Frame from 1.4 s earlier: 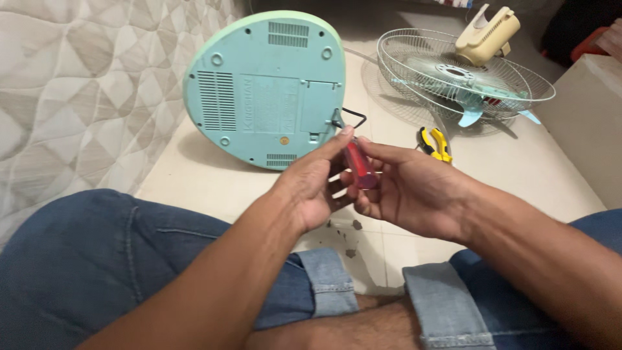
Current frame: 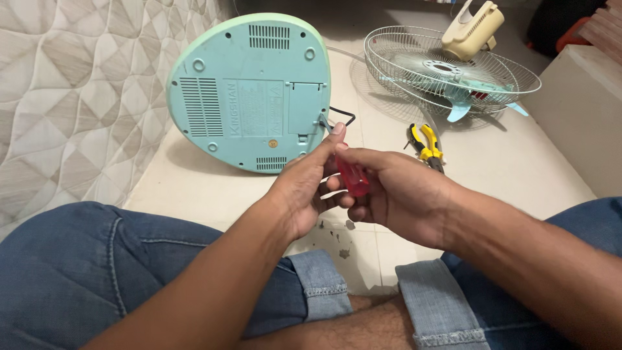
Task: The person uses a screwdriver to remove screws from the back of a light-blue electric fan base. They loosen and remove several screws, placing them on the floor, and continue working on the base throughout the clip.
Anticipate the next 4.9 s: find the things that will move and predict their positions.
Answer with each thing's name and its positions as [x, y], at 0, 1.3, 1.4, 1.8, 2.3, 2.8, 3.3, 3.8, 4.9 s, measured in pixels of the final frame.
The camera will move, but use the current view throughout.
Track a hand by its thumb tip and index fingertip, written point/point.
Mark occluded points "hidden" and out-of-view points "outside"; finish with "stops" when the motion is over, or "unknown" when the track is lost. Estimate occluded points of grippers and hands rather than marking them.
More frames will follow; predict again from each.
left hand: [340, 126]/[348, 159] [338, 125]/[345, 151] [339, 125]/[343, 151] [324, 133]/[355, 144] [330, 134]/[349, 147] [343, 122]/[345, 151] [330, 128]/[323, 160] [341, 131]/[346, 153] [336, 131]/[343, 155]

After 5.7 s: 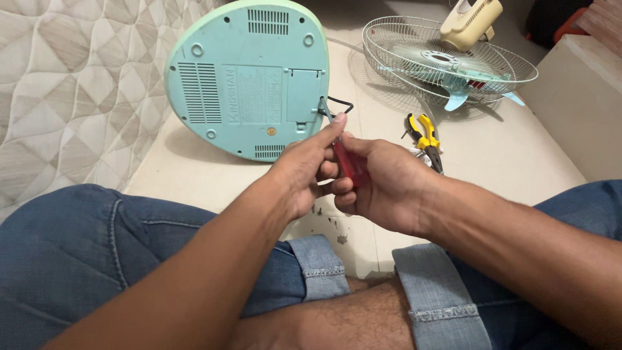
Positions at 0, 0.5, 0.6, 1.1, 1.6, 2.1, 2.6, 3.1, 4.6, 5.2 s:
left hand: [340, 115]/[338, 149] [333, 117]/[324, 149] [335, 113]/[332, 146] [343, 108]/[341, 145] [341, 125]/[349, 147] [344, 123]/[350, 148] [339, 136]/[352, 148] [346, 125]/[350, 142] [355, 122]/[351, 149] [337, 122]/[366, 135]
right hand: [346, 132]/[327, 157] [353, 125]/[328, 154] [351, 124]/[325, 156] [343, 121]/[332, 160] [355, 117]/[333, 168] [342, 126]/[337, 181] [339, 131]/[342, 186] [344, 130]/[347, 189] [342, 137]/[348, 186] [344, 135]/[347, 176]

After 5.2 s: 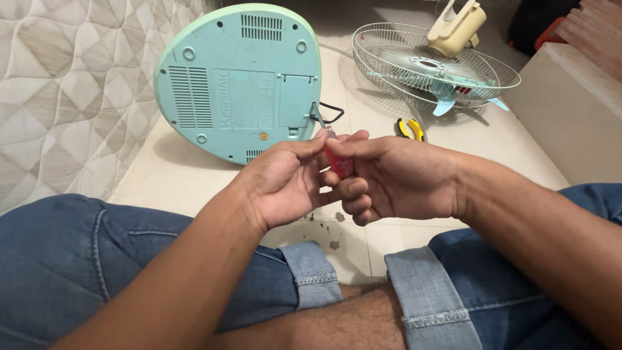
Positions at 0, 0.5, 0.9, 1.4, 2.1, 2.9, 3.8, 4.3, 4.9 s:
left hand: [325, 126]/[353, 139] [331, 126]/[339, 145] [338, 117]/[332, 151] [323, 119]/[338, 139] [334, 118]/[332, 144] [325, 127]/[340, 136] [333, 125]/[335, 151] [327, 123]/[344, 139] [336, 122]/[334, 145]
right hand: [332, 139]/[335, 180] [335, 135]/[335, 175] [335, 137]/[323, 176] [339, 120]/[331, 163] [331, 125]/[328, 172] [331, 133]/[344, 167] [327, 139]/[337, 188] [338, 140]/[342, 181] [340, 137]/[330, 172]

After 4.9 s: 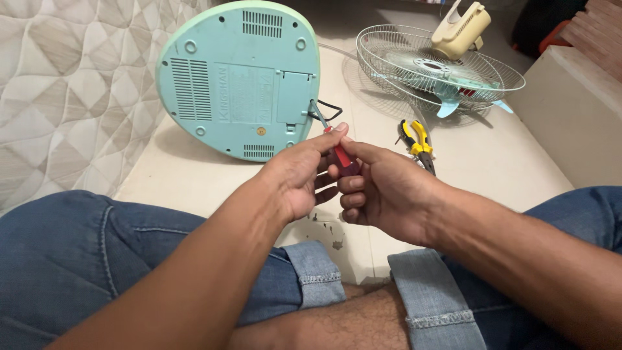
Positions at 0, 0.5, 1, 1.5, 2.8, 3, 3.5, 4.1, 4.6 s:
red-handled screwdriver: [334, 143] [333, 142] [326, 143] [322, 133] [326, 140] [328, 138] [324, 136] stops
left hand: [343, 122]/[341, 146] [326, 129]/[360, 143] [336, 128]/[348, 147] [319, 122]/[366, 124] [327, 120]/[335, 148] [320, 120]/[362, 138] [328, 120]/[322, 153] [311, 119]/[329, 147] [321, 115]/[343, 137]
right hand: [347, 138]/[337, 173] [349, 137]/[337, 167] [341, 159]/[323, 172] [331, 126]/[314, 159] [332, 134]/[324, 167] [339, 129]/[327, 162] [334, 135]/[323, 154] [337, 129]/[316, 163] [333, 128]/[315, 164]

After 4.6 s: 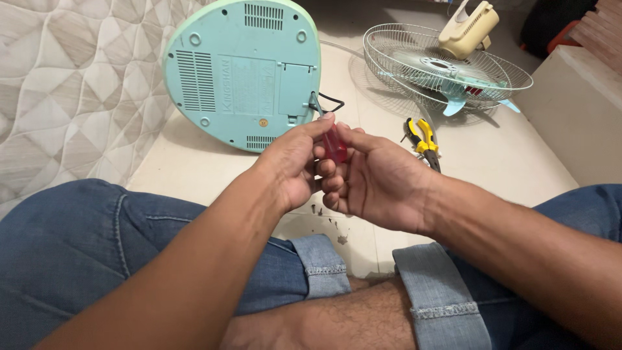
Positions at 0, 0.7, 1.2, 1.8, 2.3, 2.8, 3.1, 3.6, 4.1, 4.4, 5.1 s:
red-handled screwdriver: [328, 132] [328, 131] [330, 126] [328, 130] [327, 132] [336, 123] [341, 119] [343, 121] [349, 120] [353, 118] [379, 106]
light-blue fan base: [244, 76] [244, 76] [244, 76] [244, 76] [244, 76] [244, 76] [244, 76] [244, 76] [244, 76] [244, 76] [259, 61]
left hand: [328, 110]/[349, 133] [333, 118]/[360, 137] [322, 116]/[364, 130] [330, 115]/[345, 137] [331, 120]/[334, 147] [334, 107]/[331, 140] [339, 108]/[345, 137] [341, 106]/[337, 140] [279, 117]/[286, 126] [188, 73]/[169, 88] [228, 53]/[221, 51]
right hand: [340, 123]/[322, 157] [344, 133]/[329, 149] [344, 129]/[329, 145] [341, 137]/[331, 152] [336, 135]/[330, 164] [350, 119]/[333, 146] [348, 119]/[339, 141] [354, 119]/[335, 149] [356, 124]/[346, 141] [354, 125]/[351, 122] [379, 113]/[383, 105]

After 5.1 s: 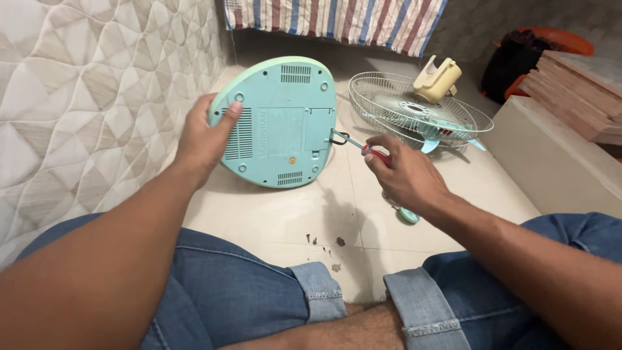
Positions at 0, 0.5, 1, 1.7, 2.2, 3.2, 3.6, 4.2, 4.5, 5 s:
left hand: [234, 103]/[226, 100] [232, 102]/[234, 102] [230, 101]/[232, 100] [228, 102]/[232, 102] [235, 105]/[232, 104] [242, 120]/[230, 102] stops
right hand: [367, 156]/[370, 148] [370, 150]/[369, 159] [368, 156]/[370, 151] [376, 139]/[357, 154] [377, 157]/[365, 140] [363, 152]/[358, 143] [370, 144]/[357, 148] [363, 151]/[363, 151] [360, 150]/[356, 146] [366, 146]/[351, 157]

